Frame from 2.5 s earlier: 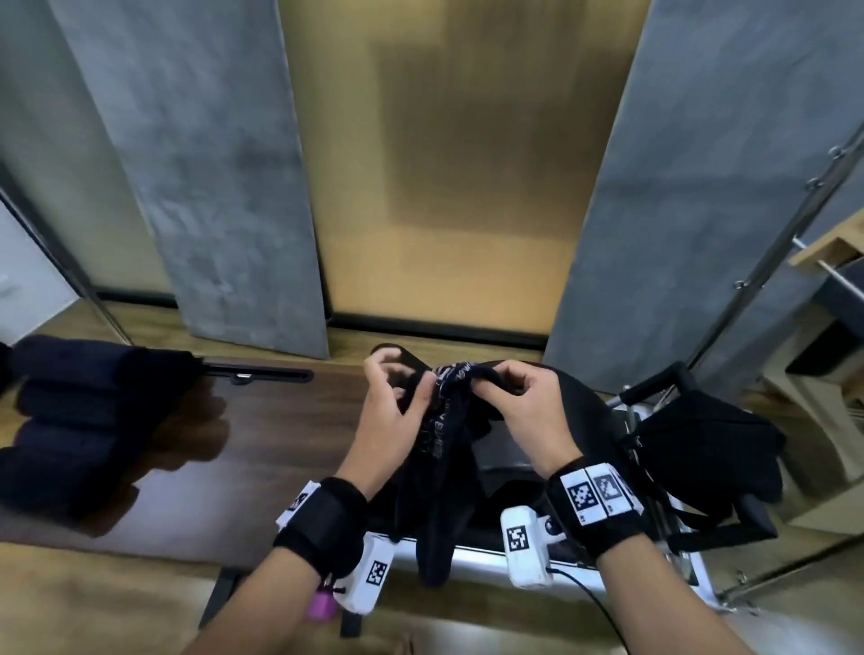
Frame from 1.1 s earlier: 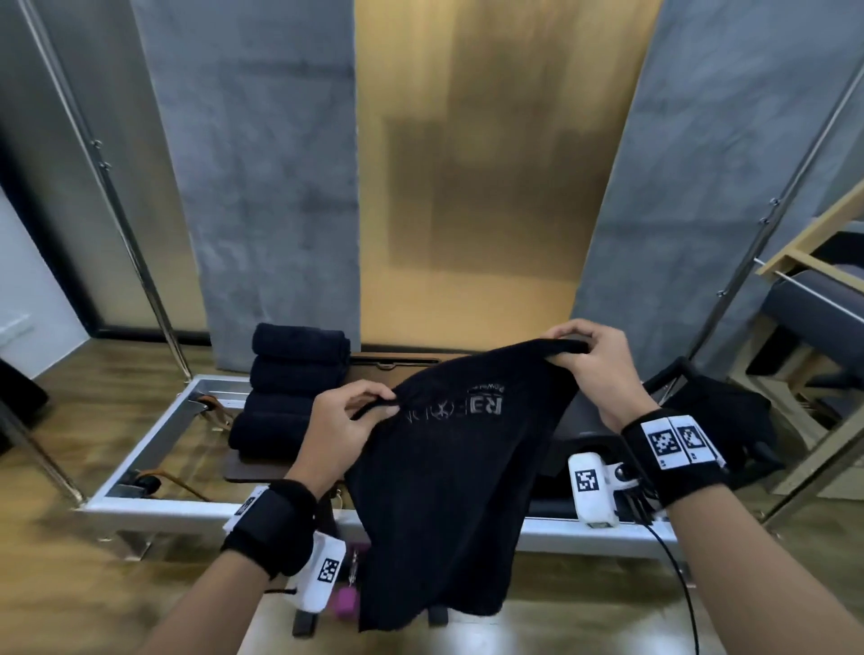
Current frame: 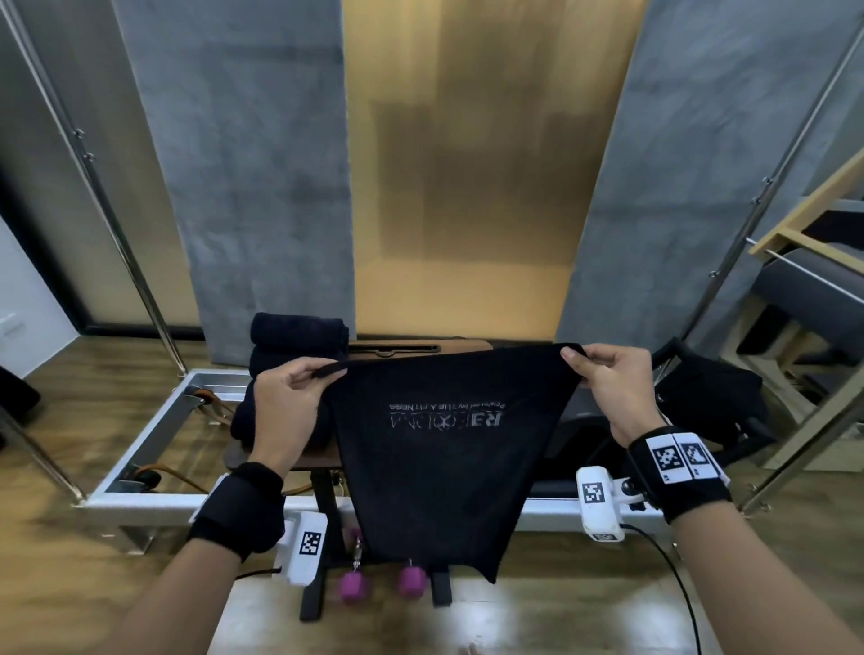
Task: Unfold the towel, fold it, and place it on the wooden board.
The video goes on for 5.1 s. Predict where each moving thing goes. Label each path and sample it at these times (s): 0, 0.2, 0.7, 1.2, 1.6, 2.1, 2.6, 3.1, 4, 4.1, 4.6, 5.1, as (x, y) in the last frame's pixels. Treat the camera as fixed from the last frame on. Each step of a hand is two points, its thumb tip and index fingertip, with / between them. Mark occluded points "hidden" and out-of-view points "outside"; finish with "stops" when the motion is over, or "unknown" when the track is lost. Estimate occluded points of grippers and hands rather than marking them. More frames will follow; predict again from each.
dark navy towel with logo: (445, 452) (440, 440) (440, 396) (438, 395) (434, 405) (431, 400) (434, 414) (434, 392) (432, 399) (432, 394) (430, 398) (429, 378)
left hand: (340, 375)/(341, 364) (338, 362)/(341, 356) (359, 322)/(363, 324) (368, 328)/(373, 330) (381, 343)/(369, 334) (390, 395)/(394, 395) (372, 451)/(373, 456) (399, 347)/(400, 350) (370, 392)/(364, 387) (379, 397)/(367, 384) (390, 471)/(389, 453) (383, 394)/(379, 394)
right hand: (563, 350)/(561, 356) (558, 345)/(558, 349) (518, 318)/(516, 325) (490, 321)/(490, 327) (484, 343)/(485, 335) (484, 397)/(482, 397) (510, 454)/(514, 453) (466, 348)/(467, 350) (492, 380)/(496, 381) (489, 386)/(494, 379) (472, 449)/(474, 438) (505, 422)/(494, 414)

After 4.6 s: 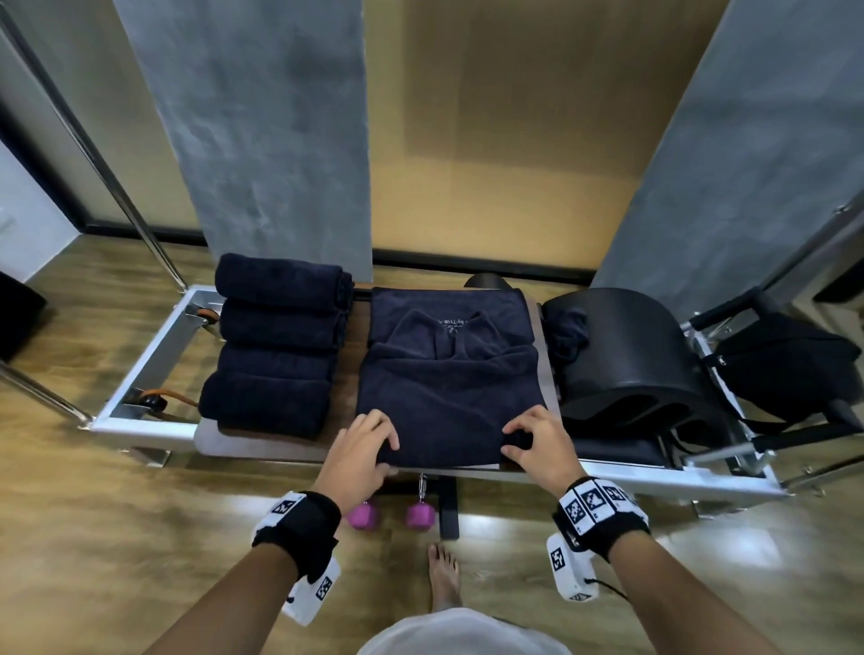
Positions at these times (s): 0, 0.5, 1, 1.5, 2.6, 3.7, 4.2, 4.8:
dark navy towel with logo: (452, 381) (454, 360) (465, 331) (459, 342) (463, 369) (452, 321) (453, 322) (460, 379)
left hand: (396, 471)/(396, 452) (391, 381)/(385, 383) (392, 282)/(388, 288) (384, 290)/(380, 295) (383, 337)/(384, 329) (306, 218)/(305, 222) (302, 236)/(306, 233) (304, 247)/(303, 250)
right hand: (501, 450)/(505, 435) (548, 420)/(534, 408) (546, 280)/(544, 278) (511, 290)/(512, 286) (537, 326)/(534, 319) (640, 245)/(634, 252) (634, 249)/(632, 252) (636, 256)/(629, 269)

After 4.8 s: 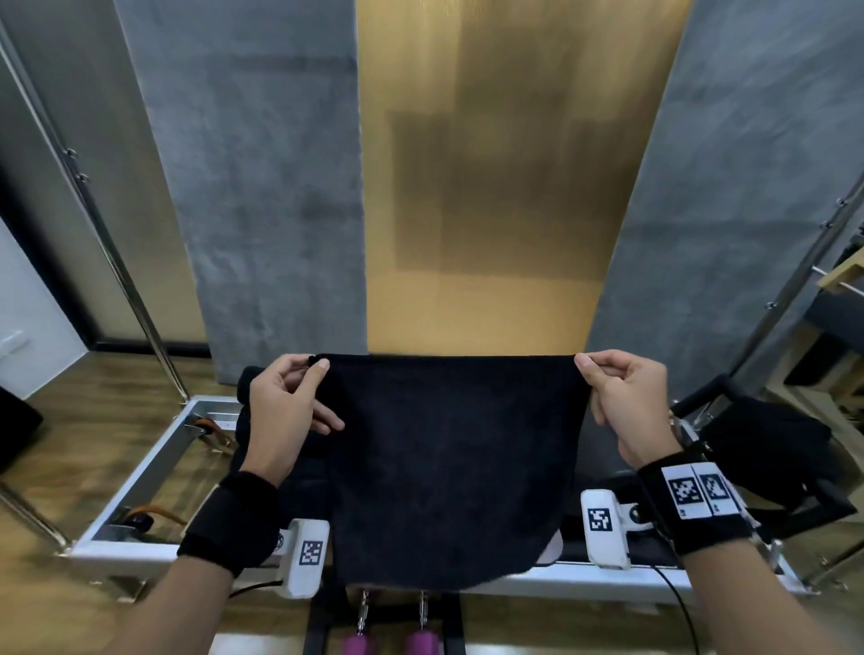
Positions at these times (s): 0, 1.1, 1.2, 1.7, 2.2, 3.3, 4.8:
dark navy towel with logo: (452, 466) (445, 490) (445, 490) (449, 495) (447, 498) (446, 495) (439, 488)
left hand: (323, 360)/(322, 362) (363, 491)/(369, 507) (381, 476)/(388, 483) (436, 443)/(430, 422) (455, 452)/(431, 424) (451, 452)/(430, 423) (377, 581)/(390, 535)
right hand: (582, 357)/(578, 366) (538, 510)/(535, 525) (536, 488)/(533, 497) (512, 435)/(498, 429) (491, 447)/(494, 434) (518, 408)/(522, 418) (487, 583)/(473, 520)

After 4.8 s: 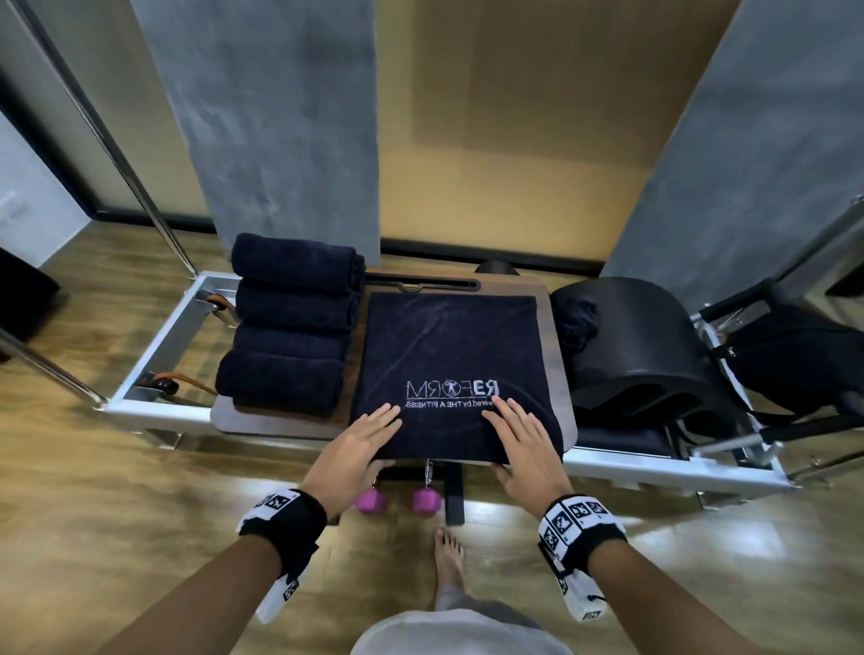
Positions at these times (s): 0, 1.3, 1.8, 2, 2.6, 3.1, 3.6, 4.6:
dark navy towel with logo: (454, 375) (472, 360) (464, 356) (473, 353) (462, 359) (452, 361) stops
left hand: (388, 457)/(401, 417) (381, 324)/(385, 327) (381, 316)/(377, 311) (405, 318)/(390, 292) (458, 359)/(445, 353) (437, 459)/(446, 407) (420, 441)/(424, 429) (422, 401)/(403, 400)
right hand: (496, 465)/(487, 409) (550, 339)/(544, 332) (533, 314)/(537, 312) (540, 309)/(538, 306) (510, 393)/(503, 393) (456, 444)/(462, 416) (491, 449)/(477, 423) (472, 427)/(465, 417)

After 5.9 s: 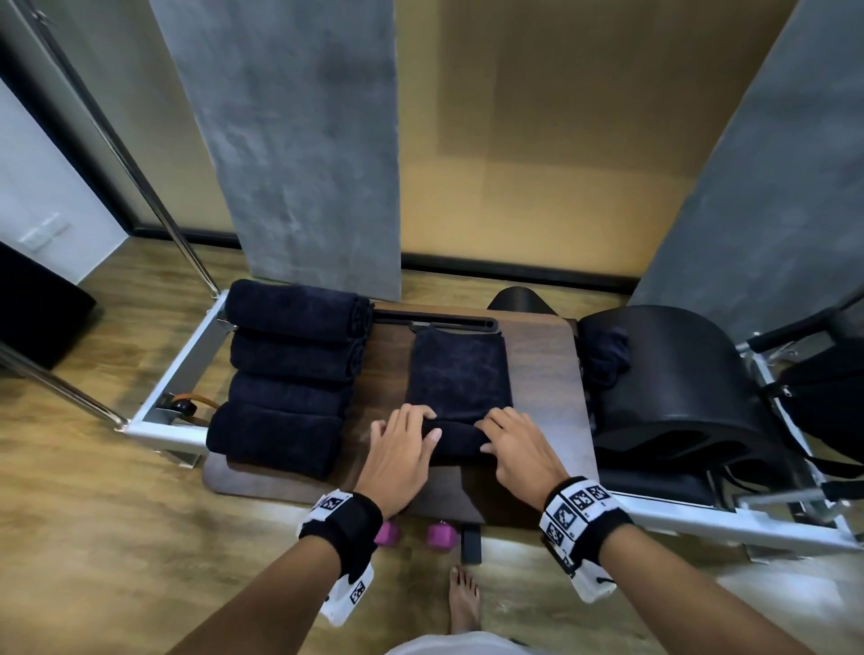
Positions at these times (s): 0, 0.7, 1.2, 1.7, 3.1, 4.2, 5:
dark navy towel with logo: (459, 398) (458, 395) (467, 390) (471, 377) (309, 393) (320, 392) (299, 377)
left hand: (438, 435)/(433, 424) (433, 385)/(429, 392) (440, 362)/(430, 354) (440, 321)/(423, 350) (213, 342)/(213, 361) (250, 372)/(245, 368) (398, 415)/(398, 430)
right hand: (486, 446)/(474, 426) (475, 420)/(471, 389) (484, 378)/(490, 369) (501, 338)/(508, 361) (312, 378)/(331, 372) (276, 379)/(335, 383) (443, 415)/(435, 420)

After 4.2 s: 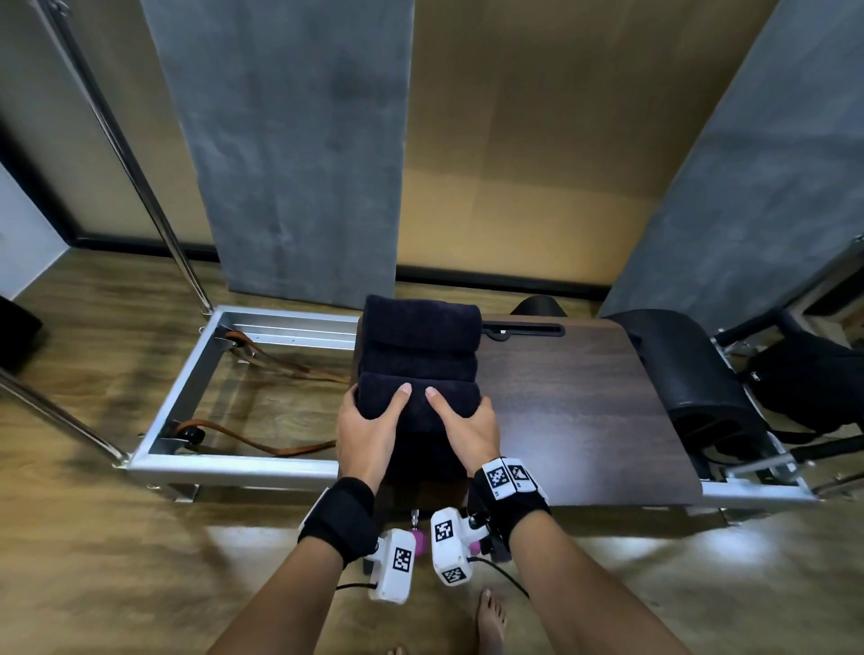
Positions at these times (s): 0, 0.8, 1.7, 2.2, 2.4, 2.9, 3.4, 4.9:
dark navy towel with logo: (419, 402) (392, 386) stops
dark navy towel with logo: (631, 350) (631, 350) (631, 350) (631, 350) (631, 350) (624, 338) (771, 354) outside
left hand: (407, 384)/(376, 382) (588, 411)/(580, 426) (794, 404)/(800, 415) (685, 343)/(686, 350) (648, 342)/(644, 346) (648, 341)/(642, 338) (767, 332)/(769, 330) outside
right hand: (430, 389)/(462, 391) (593, 411)/(585, 415) (812, 418)/(795, 420) (722, 353)/(716, 353) (702, 353)/(697, 353) (700, 350)/(691, 349) (767, 344)/(765, 332) outside

